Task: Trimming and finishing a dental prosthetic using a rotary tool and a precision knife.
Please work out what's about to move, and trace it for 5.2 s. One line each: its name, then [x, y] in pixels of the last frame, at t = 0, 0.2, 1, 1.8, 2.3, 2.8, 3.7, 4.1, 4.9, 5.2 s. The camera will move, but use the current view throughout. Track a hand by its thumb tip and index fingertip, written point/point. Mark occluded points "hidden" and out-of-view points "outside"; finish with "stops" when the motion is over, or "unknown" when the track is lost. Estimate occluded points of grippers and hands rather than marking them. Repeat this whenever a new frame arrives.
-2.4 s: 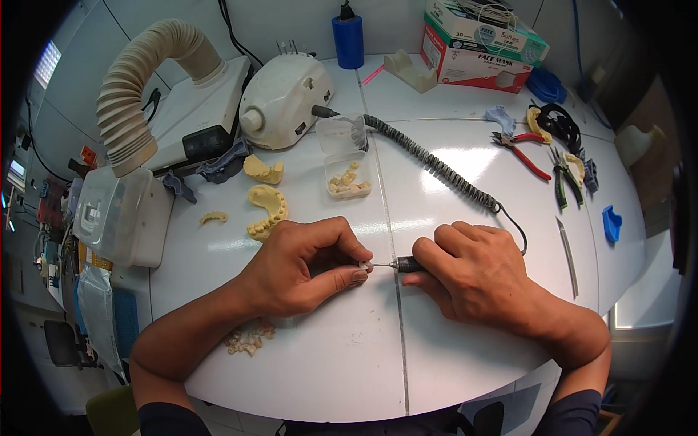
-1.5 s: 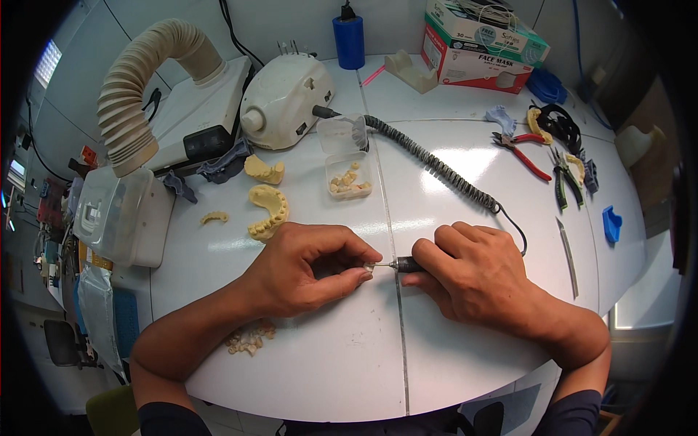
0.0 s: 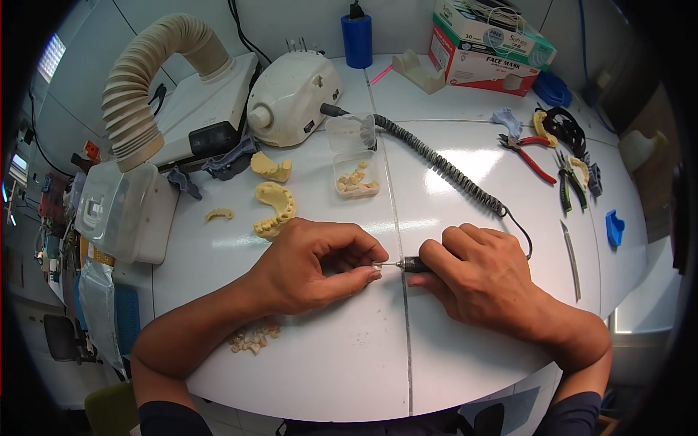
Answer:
black rotary handpiece with coiled cord: [421, 265] [421, 265] [422, 263] [422, 264] [422, 264] [424, 261] [435, 229] [434, 229] [416, 259] [417, 258]

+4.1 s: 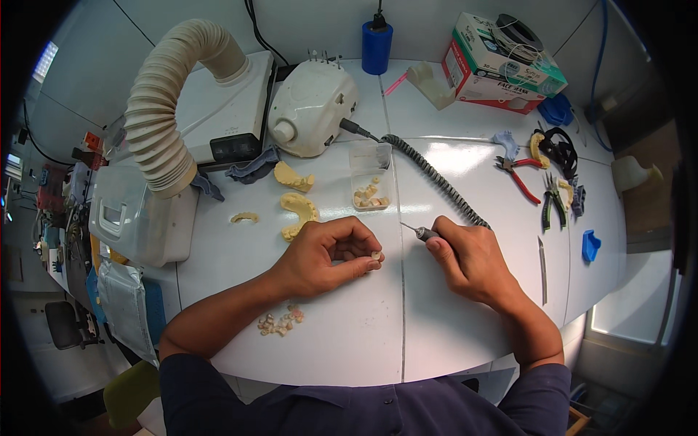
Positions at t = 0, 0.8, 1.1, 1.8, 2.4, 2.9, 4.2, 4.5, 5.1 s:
black rotary handpiece with coiled cord: [431, 237] [414, 259] stops
right hand: [428, 240]/[443, 246] [403, 269]/[425, 260] stops

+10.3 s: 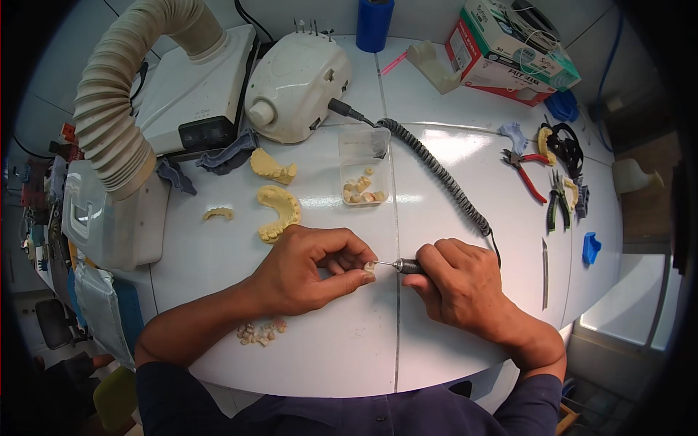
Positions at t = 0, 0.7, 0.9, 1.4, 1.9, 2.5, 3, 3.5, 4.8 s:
small tooth-colored dental crown: [370, 267] [372, 255] [372, 256] [373, 256] [373, 258] [374, 259] [372, 258] hidden [371, 250]
right hand: [400, 281]/[427, 270] [401, 273]/[426, 262] [399, 272]/[425, 262] [399, 272]/[425, 262] [400, 272]/[425, 262] [400, 273]/[426, 264] [400, 273]/[427, 264] [400, 272]/[427, 263] [410, 267]/[434, 260]

